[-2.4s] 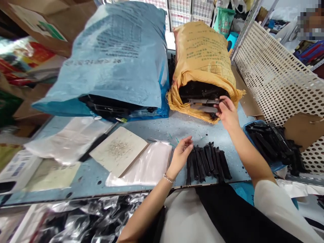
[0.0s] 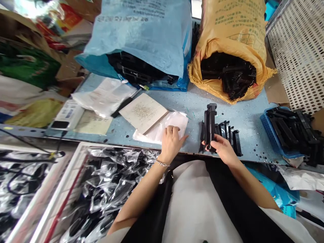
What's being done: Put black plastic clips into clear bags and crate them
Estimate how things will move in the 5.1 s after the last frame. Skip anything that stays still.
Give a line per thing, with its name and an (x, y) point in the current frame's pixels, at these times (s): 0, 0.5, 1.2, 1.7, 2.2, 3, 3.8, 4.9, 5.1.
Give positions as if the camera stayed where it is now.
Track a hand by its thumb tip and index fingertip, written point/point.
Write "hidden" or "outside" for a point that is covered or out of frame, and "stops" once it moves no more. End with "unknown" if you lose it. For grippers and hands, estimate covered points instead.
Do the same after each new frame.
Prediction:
black plastic clip pair: (210, 127) (196, 130) (181, 138) hidden hidden hidden hidden hidden hidden
black plastic clip pair: (202, 137) (202, 137) (202, 137) (202, 137) (204, 137) (184, 138) (182, 138) hidden hidden
black plastic clip pair: (219, 132) (219, 132) (219, 132) (219, 132) (219, 132) (219, 132) (219, 132) (210, 136) (205, 136)
clear plastic bag: (172, 126) (171, 129) (166, 135) hidden hidden hidden hidden hidden hidden
left hand: (187, 132)/(184, 131) (174, 129)/(174, 132) (167, 139)/(172, 125) unknown
right hand: (209, 141)/(205, 139) (205, 136)/(192, 145) (187, 138)/(179, 149) (185, 157)/(182, 149) (207, 144)/(211, 141) (190, 143)/(186, 148) (187, 142)/(181, 146) (215, 144)/(218, 139) (214, 143)/(214, 139)

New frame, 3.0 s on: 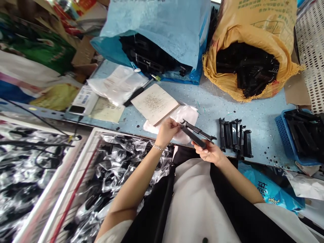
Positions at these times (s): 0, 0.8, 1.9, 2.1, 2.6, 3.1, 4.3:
black plastic clip pair: (225, 134) (225, 134) (221, 135) (216, 134) (199, 134) (195, 135) hidden
black plastic clip pair: (236, 135) (236, 135) (236, 135) (236, 135) (236, 135) (236, 135) (219, 128)
left hand: (180, 127)/(176, 127) (174, 131)/(177, 118) unknown
right hand: (200, 140)/(195, 144) (197, 138)/(191, 142) (225, 143)/(228, 138) (223, 142)/(224, 137) (202, 140)/(197, 144) (196, 139)/(191, 143) (228, 129)/(226, 129)

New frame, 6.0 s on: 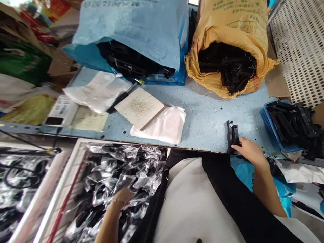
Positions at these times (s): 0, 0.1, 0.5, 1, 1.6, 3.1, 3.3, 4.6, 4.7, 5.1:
black plastic clip pair: (233, 137) (230, 136) (202, 132) (184, 134) (193, 134) hidden hidden hidden hidden hidden
black plastic clip pair: hidden hidden hidden hidden hidden hidden (239, 91) hidden hidden (222, 126)
clear plastic bag: (165, 125) (165, 125) (169, 123) (170, 125) (179, 124) hidden hidden hidden hidden hidden
right hand: (235, 144)/(240, 143) (233, 142)/(235, 143) (207, 142)/(206, 141) (189, 141)/(183, 143) (195, 137)/(189, 143) (243, 76)/(243, 69) (232, 101)/(236, 94) (213, 113)/(213, 119) (223, 93)/(222, 94) (224, 93)/(220, 90)

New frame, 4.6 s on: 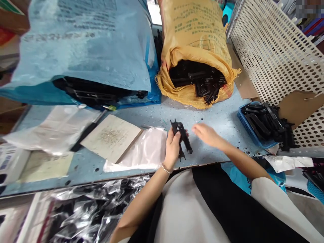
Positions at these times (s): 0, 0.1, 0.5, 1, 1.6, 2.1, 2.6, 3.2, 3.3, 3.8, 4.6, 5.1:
black plastic clip pair: hidden hidden (197, 91) (185, 137) (189, 138) (186, 145) (188, 146) (180, 141) (177, 137) (187, 141) (195, 141) (195, 141)
right hand: (192, 127)/(194, 132) (199, 106)/(198, 106) (199, 105)/(195, 103) (196, 126)/(195, 125) (199, 121)/(193, 130) (194, 131)/(198, 132) (194, 128)/(199, 136) (185, 152)/(192, 159) (183, 152)/(190, 158) (188, 97)/(184, 93) (191, 126)/(195, 129) (188, 133)/(196, 135)

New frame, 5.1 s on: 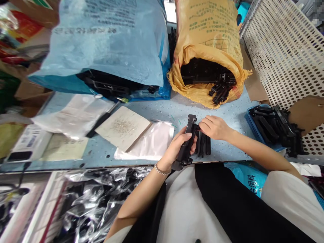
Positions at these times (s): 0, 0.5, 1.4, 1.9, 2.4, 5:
black plastic clip pair: (187, 140) (195, 147) (187, 139) (186, 137) (191, 138) (203, 138)
left hand: (192, 133)/(195, 132) (202, 145)/(197, 127) (190, 131)/(194, 135) (184, 131)/(185, 125) (187, 133)/(187, 125) (193, 130)/(193, 124)
right hand: (196, 129)/(203, 132) (204, 128)/(208, 141) (188, 163)/(196, 160) (217, 99)/(221, 95) (226, 99)/(231, 99) (211, 115)/(212, 107)

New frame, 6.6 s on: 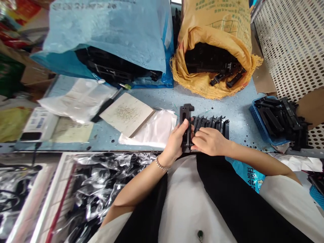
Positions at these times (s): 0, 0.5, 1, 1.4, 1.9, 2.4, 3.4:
black plastic clip pair: (186, 128) (202, 138) (185, 122) (185, 129) (187, 141) (186, 126) (173, 139)
left hand: (187, 120)/(193, 121) (203, 147)/(192, 126) (190, 127)/(190, 119) (187, 123)/(191, 127) (176, 131)/(181, 140) (164, 130)/(162, 134) (147, 134)/(155, 130)
right hand: (189, 149)/(197, 146) (193, 137)/(197, 149) (192, 141)/(196, 150) (192, 143)/(195, 147) (198, 146)/(193, 136) (195, 136)/(185, 142) (182, 140)/(174, 150)

